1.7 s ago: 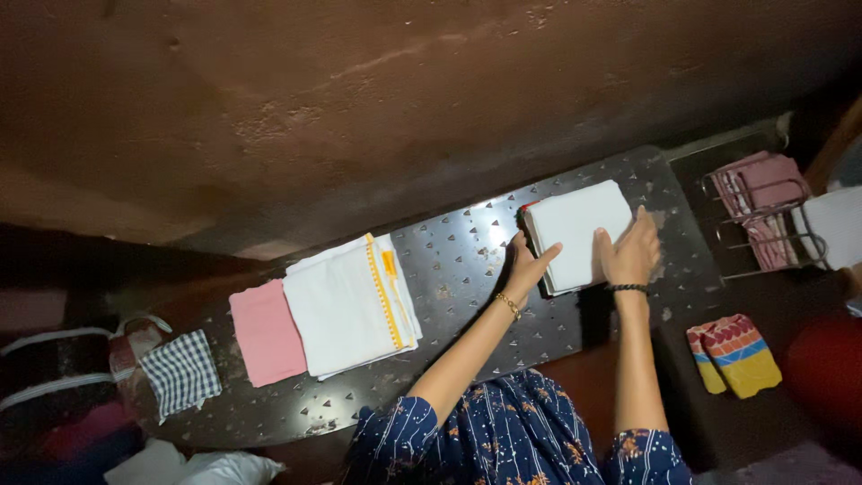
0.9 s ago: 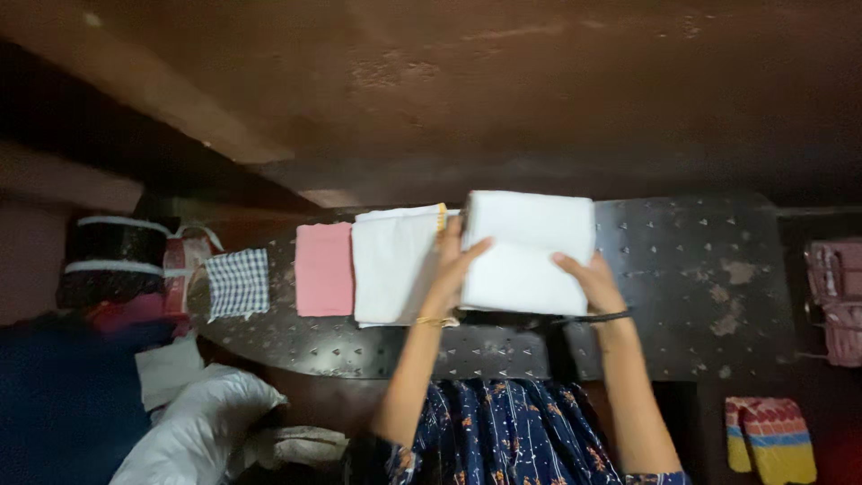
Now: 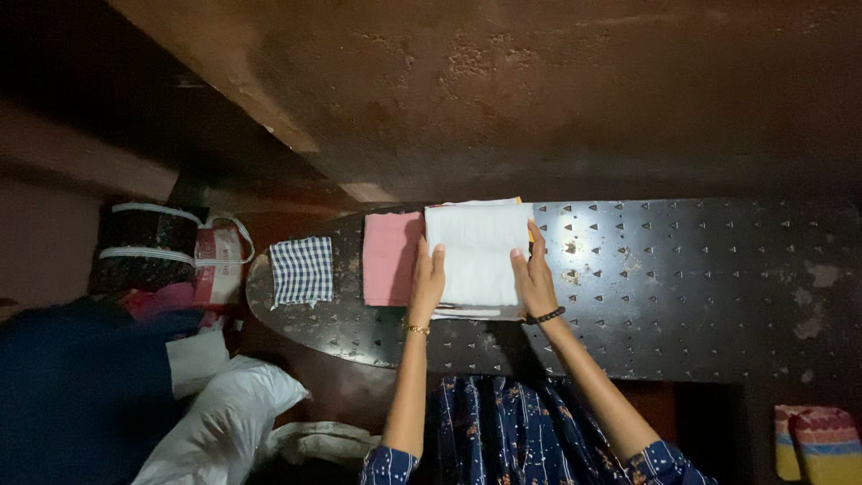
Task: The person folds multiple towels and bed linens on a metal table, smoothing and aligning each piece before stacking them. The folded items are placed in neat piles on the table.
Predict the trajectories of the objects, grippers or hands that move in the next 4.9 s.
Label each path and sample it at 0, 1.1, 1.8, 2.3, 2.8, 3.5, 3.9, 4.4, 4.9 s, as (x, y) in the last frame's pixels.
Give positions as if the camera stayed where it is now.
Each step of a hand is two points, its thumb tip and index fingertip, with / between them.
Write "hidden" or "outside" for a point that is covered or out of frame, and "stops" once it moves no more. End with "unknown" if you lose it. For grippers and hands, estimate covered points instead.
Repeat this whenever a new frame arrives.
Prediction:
plain white folded towel stack: (478, 256) (490, 246) (490, 246) (490, 246) (490, 246) (463, 243) (384, 248) (384, 250) (450, 244)
white linens with yellow border: (496, 313) (496, 313) (496, 313) (496, 313) (496, 313) (509, 224) (433, 226) (434, 232) (525, 250)
plain pink folded towel: (392, 259) (403, 248) (414, 242) (616, 251) (598, 247) (600, 256) (600, 256) (600, 256) (635, 252)
left hand: (441, 246)/(424, 234) (400, 257)/(363, 243) (406, 253)/(389, 227) (601, 282)/(567, 243) (572, 298)/(577, 277) (418, 250)/(417, 239) (341, 259)/(345, 249) (359, 262)/(329, 243) (585, 296)/(564, 260)
right hand: (516, 250)/(533, 223) (434, 299)/(432, 264) (465, 278)/(479, 222) (629, 256)/(642, 230) (592, 255)/(626, 224) (512, 247)/(520, 227) (423, 269)/(444, 232) (446, 278)/(467, 236) (602, 297)/(640, 266)

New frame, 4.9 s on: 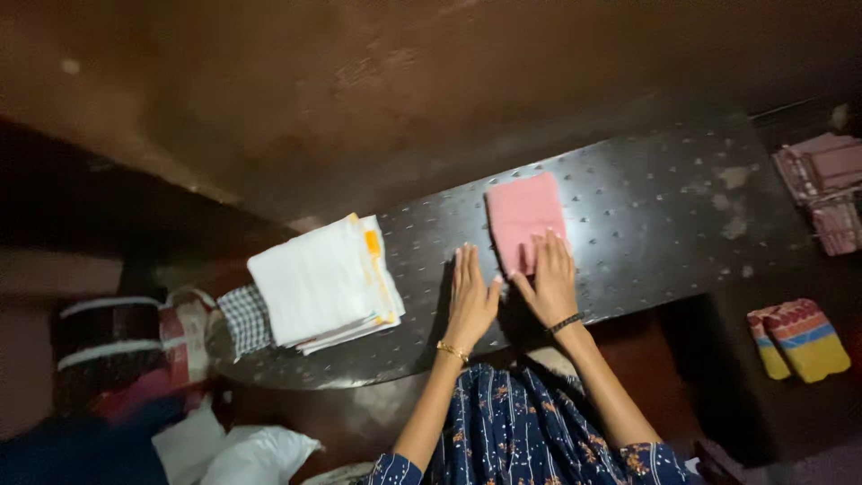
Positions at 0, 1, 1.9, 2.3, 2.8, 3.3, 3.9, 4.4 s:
plain pink folded towel: (527, 222) (449, 239) (435, 227) stops
white pinstriped folded towel: hidden hidden outside outside outside (851, 219) outside outside
left hand: (497, 276)/(470, 246) (437, 270)/(409, 246) (770, 344)/(791, 302) (846, 336)/outside (861, 260)/(820, 240) outside/(845, 205) outside outside
right hand: (515, 272)/(539, 233) (470, 258)/(485, 217) (755, 340)/(788, 320) (819, 329)/(845, 316) outside outside outside outside

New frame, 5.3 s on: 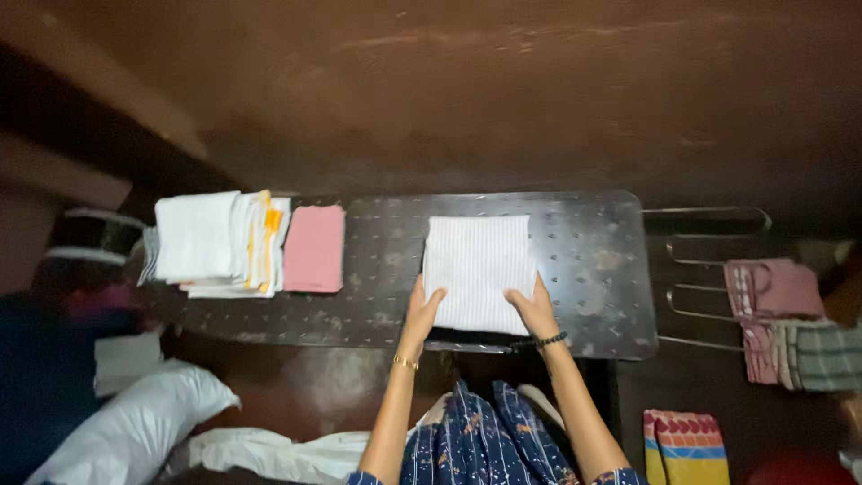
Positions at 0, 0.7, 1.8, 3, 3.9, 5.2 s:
white pinstriped folded towel: (480, 272) (418, 254) (409, 200) stops
green plaid folded towel: (822, 356) (822, 356) (822, 356) (809, 381) (820, 390) (780, 402)
left hand: (442, 291)/(437, 273) (383, 267)/(369, 251) (691, 412)/(717, 380) (781, 368)/(779, 331) (775, 372)/(773, 332) (779, 396)/(774, 385)
right hand: (509, 294)/(518, 269) (448, 270)/(459, 248) (694, 394)/(729, 382) outside outside (792, 421)/(768, 400)

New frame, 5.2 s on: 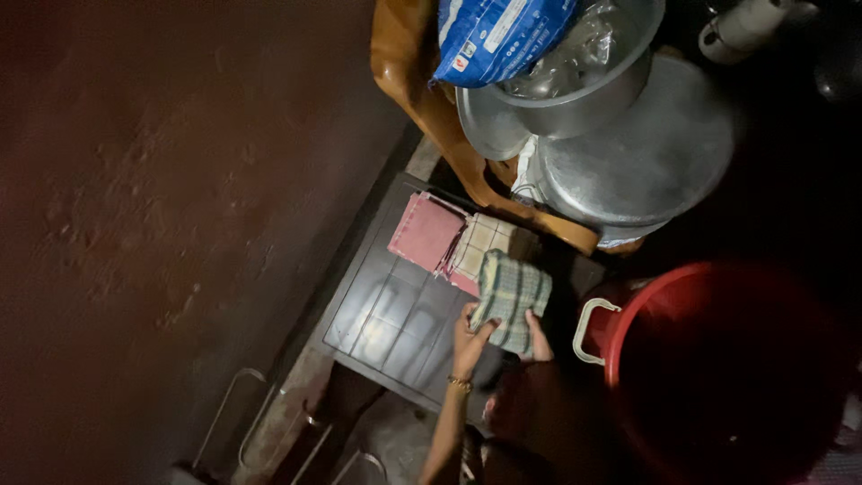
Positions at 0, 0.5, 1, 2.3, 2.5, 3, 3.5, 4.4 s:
green plaid folded towel: (510, 302) (428, 430) outside outside outside outside outside outside
left hand: (496, 320)/(488, 311) (407, 448)/(397, 416) outside outside outside outside outside (430, 442)/(408, 406)
right hand: (528, 305)/(511, 298) (469, 400)/(467, 378) outside outside outside outside outside (436, 415)/(454, 382)

